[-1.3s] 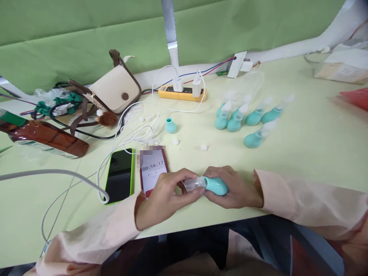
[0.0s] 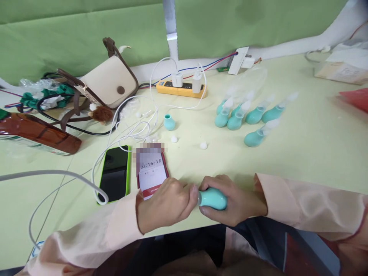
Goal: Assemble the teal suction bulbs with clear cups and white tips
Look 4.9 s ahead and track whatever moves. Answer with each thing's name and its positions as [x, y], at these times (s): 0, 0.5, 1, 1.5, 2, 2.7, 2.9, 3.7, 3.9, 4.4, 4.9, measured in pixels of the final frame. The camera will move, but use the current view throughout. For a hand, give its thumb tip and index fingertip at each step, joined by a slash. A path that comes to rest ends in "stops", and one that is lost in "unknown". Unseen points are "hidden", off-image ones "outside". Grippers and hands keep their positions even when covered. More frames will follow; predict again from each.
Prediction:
teal suction bulb: [213, 199] [210, 199] [213, 176] [206, 179] [175, 187] [178, 181] [176, 182] [183, 187] [179, 183] [182, 194] [180, 191]
clear plastic cup: [197, 198] [195, 197] [195, 169] [195, 174] [186, 164] [193, 174] [191, 174] [193, 183] [192, 184] stops
white nozzle tip: [204, 145] [204, 145] [204, 145] [204, 145] [203, 147] [208, 168] [203, 170] [202, 179] [202, 179] [208, 180] [204, 182]
left hand: [199, 188]/[188, 204] [195, 182]/[187, 204] [198, 174]/[196, 176] [200, 186]/[200, 177] [186, 170]/[193, 163] [195, 182]/[195, 168] [194, 183]/[196, 170] [194, 189]/[194, 178] [192, 189]/[194, 177] [196, 194]/[198, 177] [195, 193]/[196, 190]
right hand: [203, 206]/[205, 198] [200, 203]/[199, 195] [203, 181]/[201, 169] [206, 188]/[199, 173] [203, 151]/[201, 146] [210, 173]/[204, 165] [209, 176]/[203, 169] [212, 184]/[201, 182] [213, 185]/[203, 181] [214, 189]/[207, 184] [210, 188]/[201, 187]

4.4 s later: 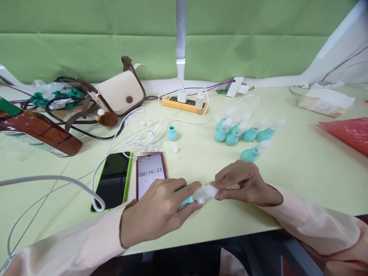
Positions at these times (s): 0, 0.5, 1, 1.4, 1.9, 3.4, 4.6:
teal suction bulb: [186, 202] [183, 200] [185, 201] [189, 196] [189, 197] [226, 147] [226, 147]
clear plastic cup: [200, 196] [196, 196] [198, 194] [198, 189] [199, 190] [232, 140] [233, 138]
white nozzle tip: [210, 191] [206, 192] [206, 188] [208, 185] [208, 186] [237, 135] [238, 132]
left hand: [200, 203]/[202, 187] [198, 203]/[198, 200] [200, 200]/[201, 190] [200, 197]/[195, 181] [200, 197]/[197, 186] [160, 146]/[161, 140] [158, 148]/[157, 143]
right hand: [217, 200]/[211, 194] [213, 199]/[205, 197] [212, 199]/[207, 187] [211, 190]/[207, 183] [210, 191]/[208, 191] [233, 133]/[231, 129] [203, 164]/[197, 165]

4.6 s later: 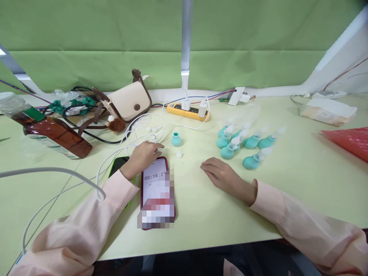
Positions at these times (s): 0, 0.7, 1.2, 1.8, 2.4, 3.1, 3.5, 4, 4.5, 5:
teal suction bulb: [176, 140] [176, 140] [176, 140] [176, 140] [176, 140] [176, 140] [176, 140] [176, 140] [180, 139] [216, 183]
clear plastic cup: hidden [174, 158] [194, 187] [198, 191] [198, 193] [198, 195] [199, 196] [195, 194] [188, 189] [183, 185]
left hand: [162, 153]/[162, 148] [183, 157]/[180, 148] [198, 180]/[200, 174] [205, 190]/[197, 181] [205, 192]/[197, 182] [204, 191]/[200, 185] [207, 197]/[205, 187] [200, 185]/[206, 181] [197, 181]/[192, 175] [184, 178]/[184, 174]
right hand: [206, 169]/[200, 170] [209, 169]/[201, 169] [204, 176]/[203, 173] [206, 192]/[205, 186] [210, 193]/[203, 193] [213, 197]/[212, 183] [214, 198]/[213, 178] [187, 175]/[182, 153] [177, 146]/[173, 141] [219, 193]/[211, 192]

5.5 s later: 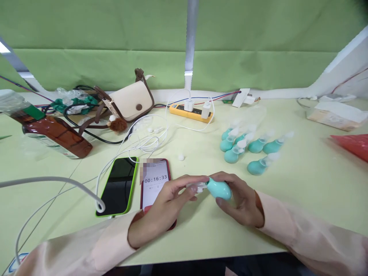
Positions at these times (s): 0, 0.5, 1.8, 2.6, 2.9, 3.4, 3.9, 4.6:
teal suction bulb: [220, 189] [220, 195] [226, 209] [226, 203] [224, 200] [225, 207] [223, 193] [226, 186]
clear plastic cup: [198, 186] [199, 183] [202, 199] [203, 199] [202, 198] [208, 205] [199, 188] [203, 175]
left hand: [201, 186]/[208, 180] [196, 181]/[190, 167] [207, 206]/[207, 207] [206, 205]/[210, 208] [205, 206]/[210, 203] [200, 207]/[210, 204] [201, 193]/[203, 181] [185, 166]/[188, 158]
right hand: [218, 198]/[215, 183] [220, 204]/[215, 187] [214, 213]/[214, 207] [212, 212]/[215, 197] [214, 209]/[212, 194] [215, 188]/[206, 198] [210, 202]/[210, 185] [214, 182]/[215, 179]

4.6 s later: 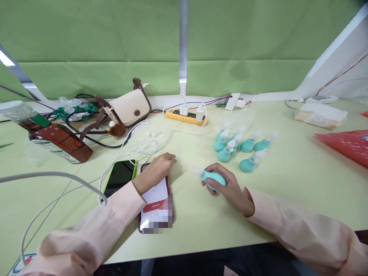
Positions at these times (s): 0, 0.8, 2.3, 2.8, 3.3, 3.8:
teal suction bulb: [214, 179] [219, 185] [215, 187] [215, 189] [225, 195] [220, 192]
clear plastic cup: [197, 172] [199, 179] [198, 183] [199, 188] [206, 191] [202, 191]
white nozzle tip: [177, 160] [187, 175] [188, 180] [190, 184] [194, 187] [191, 187]
left hand: [181, 165]/[183, 158] [184, 174]/[185, 173] [190, 184]/[189, 184] [188, 189]/[187, 193] [193, 198]/[199, 183] [194, 196]/[197, 191]
right hand: [206, 178]/[207, 176] [209, 188]/[208, 177] [203, 190]/[202, 182] [203, 193]/[198, 188] [213, 200]/[210, 184] [209, 196]/[207, 186]

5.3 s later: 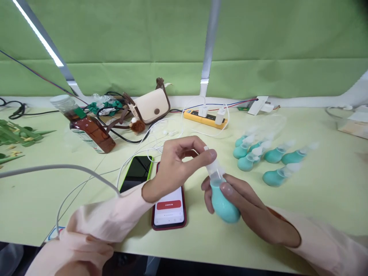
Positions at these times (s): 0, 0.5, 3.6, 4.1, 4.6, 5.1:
teal suction bulb: [245, 164] [245, 164] [251, 156] [211, 199] [222, 222] [224, 223]
clear plastic cup: [252, 156] [252, 156] [262, 147] [224, 192] [235, 217] [241, 218]
white nozzle tip: [258, 151] [258, 151] [273, 139] [242, 187] [255, 211] [255, 193]
teal suction bulb: [224, 203] [245, 239] [214, 162] stops
clear plastic cup: [216, 173] [231, 202] [217, 155] stops
white nozzle tip: [211, 161] [223, 186] [219, 150] stops
left hand: [218, 155]/[209, 164] [230, 178]/[227, 190] [213, 228]/[217, 224] [230, 204]/[225, 197] [250, 232]/[233, 219] [256, 241]/[246, 213]
right hand: [218, 183]/[205, 194] [238, 211]/[228, 238] [263, 146]/[265, 147] [232, 193]/[240, 191] [270, 207]/[268, 226] [250, 170]/[262, 204]

